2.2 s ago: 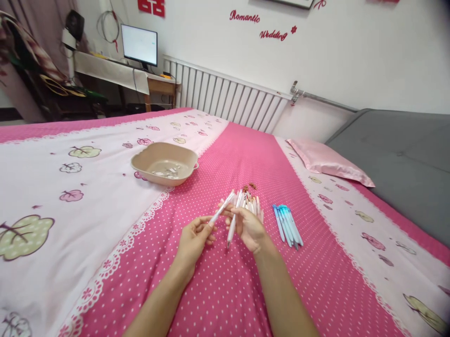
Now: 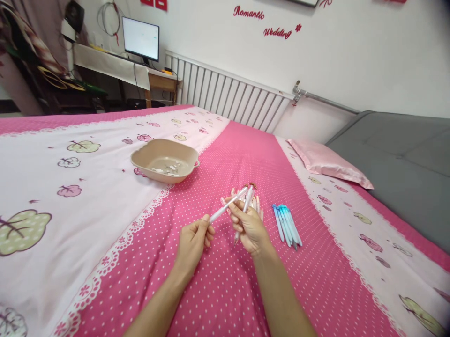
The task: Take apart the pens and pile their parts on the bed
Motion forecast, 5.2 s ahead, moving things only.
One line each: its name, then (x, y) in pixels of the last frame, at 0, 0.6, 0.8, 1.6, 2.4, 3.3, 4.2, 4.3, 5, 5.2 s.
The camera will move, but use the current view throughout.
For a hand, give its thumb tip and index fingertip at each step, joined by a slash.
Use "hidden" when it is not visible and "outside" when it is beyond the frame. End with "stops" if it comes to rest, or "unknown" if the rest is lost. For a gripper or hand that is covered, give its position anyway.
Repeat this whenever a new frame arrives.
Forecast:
pale pink pen: (228, 205) (228, 205) (227, 207) (229, 205) (233, 216) (220, 217) hidden hidden hidden hidden
pale pink pen: (245, 209) (245, 210) (244, 209) (246, 209) (263, 211) (270, 206) (277, 211) (279, 208) (232, 208) (233, 208)
left hand: (210, 217)/(214, 234) (214, 219)/(212, 222) (208, 215)/(213, 233) (213, 218)/(216, 230) (213, 218)/(217, 242) (217, 220)/(216, 232) (221, 225)/(223, 233) (223, 226)/(223, 234) (223, 226)/(222, 228) (223, 227)/(222, 236)
right hand: (230, 204)/(228, 200) (228, 205)/(226, 202) (228, 206)/(225, 202) (231, 204)/(229, 201) (255, 195)/(256, 199) (253, 201)/(253, 205) (268, 209)/(271, 211) (267, 203)/(266, 205) (229, 203)/(224, 209) (229, 203)/(225, 212)

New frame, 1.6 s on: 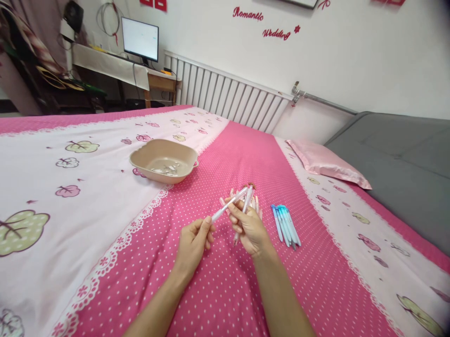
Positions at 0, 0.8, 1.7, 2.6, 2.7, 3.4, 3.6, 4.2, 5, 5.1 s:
pale pink pen: (228, 205) (231, 216) (218, 217) hidden hidden hidden hidden hidden hidden hidden
pale pink pen: (245, 209) (262, 211) (268, 206) (276, 211) (277, 208) (230, 209) (231, 208) (231, 210) (234, 208) (234, 208)
left hand: (212, 219)/(214, 231) (211, 218)/(216, 242) (216, 221)/(215, 232) (220, 225)/(221, 233) (222, 226)/(222, 234) (222, 227)/(220, 229) (221, 227)/(221, 236) (214, 221)/(220, 240) (221, 226)/(213, 218) (221, 227)/(214, 219)
right hand: (229, 204)/(227, 201) (254, 195)/(254, 199) (252, 202)/(252, 205) (267, 209)/(270, 211) (266, 203)/(265, 205) (228, 203)/(223, 209) (228, 203)/(224, 212) (229, 203)/(223, 212) (233, 200)/(228, 207) (233, 201)/(227, 207)

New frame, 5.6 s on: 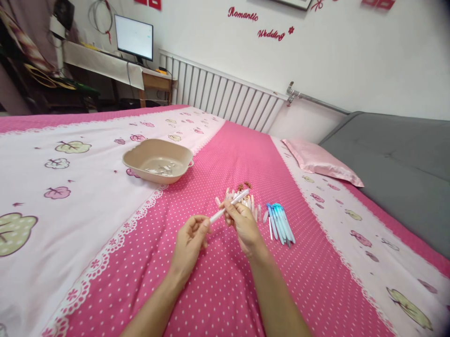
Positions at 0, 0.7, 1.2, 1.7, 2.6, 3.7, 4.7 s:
bunch of blue pens: (282, 224) (282, 224) (282, 224) (282, 224) (282, 224) (282, 224) (276, 214)
pale pink pen: (229, 206) (226, 209) (225, 210) (227, 208) (215, 220) (218, 213) hidden
left hand: (211, 223)/(211, 225) (215, 226)/(210, 221) (205, 219)/(212, 232) (209, 223)/(211, 233) (208, 220)/(212, 237) (209, 222)/(216, 231) (212, 225)/(217, 231)
right hand: (226, 201)/(220, 208) (225, 202)/(219, 208) (224, 203)/(218, 209) (226, 202)/(220, 207) (289, 190)/(281, 195) (222, 207)/(216, 214) (271, 216)/(284, 219)

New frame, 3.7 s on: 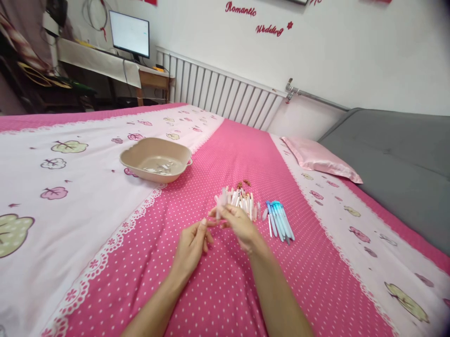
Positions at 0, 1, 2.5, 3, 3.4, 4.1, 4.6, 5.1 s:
bunch of blue pens: (281, 220) (275, 212) (262, 208) (221, 216) (220, 220) (215, 224) stops
left hand: (207, 221)/(215, 230) (211, 224)/(216, 230) (211, 225)/(216, 232) (218, 227)/(217, 224) (212, 228)/(214, 226) (206, 228)/(206, 217) (208, 226)/(208, 227) (210, 224)/(209, 222)
right hand: (221, 205)/(215, 213) (270, 214)/(283, 216) (256, 196)/(254, 191) (210, 215)/(215, 211) (211, 216)/(217, 212) (214, 206)/(211, 209) (222, 202)/(217, 208) (225, 200)/(217, 203)

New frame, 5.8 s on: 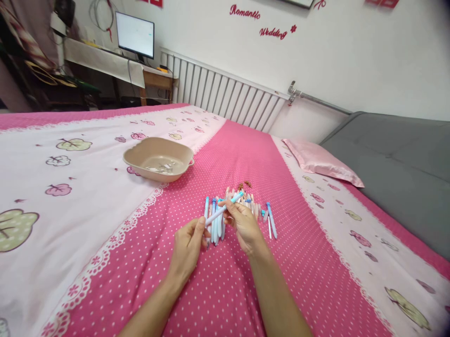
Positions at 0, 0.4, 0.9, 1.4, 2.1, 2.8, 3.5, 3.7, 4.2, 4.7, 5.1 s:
blue and lavender pen: (224, 209) (224, 209) (229, 209) (217, 217) (216, 214) (227, 211) hidden hidden hidden hidden hidden
left hand: (207, 220)/(211, 228) (210, 223)/(210, 227) (203, 218)/(209, 237) (205, 218)/(209, 238) (206, 220)/(209, 231) (217, 229)/(211, 229) (206, 234)/(202, 232) (204, 233)/(202, 231) (203, 232)/(203, 231) (203, 233)/(203, 231) (201, 233)/(202, 224)
right hand: (227, 200)/(220, 204) (229, 200)/(221, 204) (244, 193)/(237, 198) (276, 188)/(269, 194) (247, 196)/(244, 206) (226, 207)/(226, 216) (244, 204)/(247, 204) (240, 207)/(239, 208) (233, 212)/(232, 216) (221, 219)/(225, 225) (219, 219)/(222, 223)

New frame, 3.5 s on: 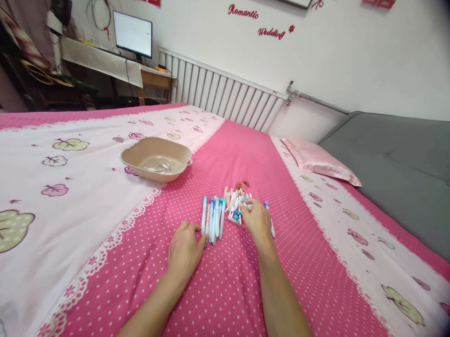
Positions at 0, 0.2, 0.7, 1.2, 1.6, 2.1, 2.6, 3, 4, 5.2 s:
light blue pen: (204, 214) (204, 214) (204, 214) (204, 214) (206, 215) (218, 211) (221, 210) (221, 208) (224, 210) (213, 213)
left hand: (204, 234)/(201, 232) (202, 233)/(200, 231) (201, 232)/(201, 231) (201, 233)/(201, 231) (199, 233)/(200, 224) (204, 225)/(209, 218) (204, 221)/(206, 228) (205, 221)/(205, 225) (201, 218)/(206, 237) (204, 220)/(204, 231)
right hand: (242, 204)/(245, 204) (238, 206)/(237, 208) (231, 212)/(231, 216) (219, 219)/(223, 225) (217, 218)/(220, 223) (219, 204)/(219, 211) (221, 204)/(221, 209) (222, 203)/(218, 205) (239, 195)/(234, 198) (250, 195)/(248, 201)

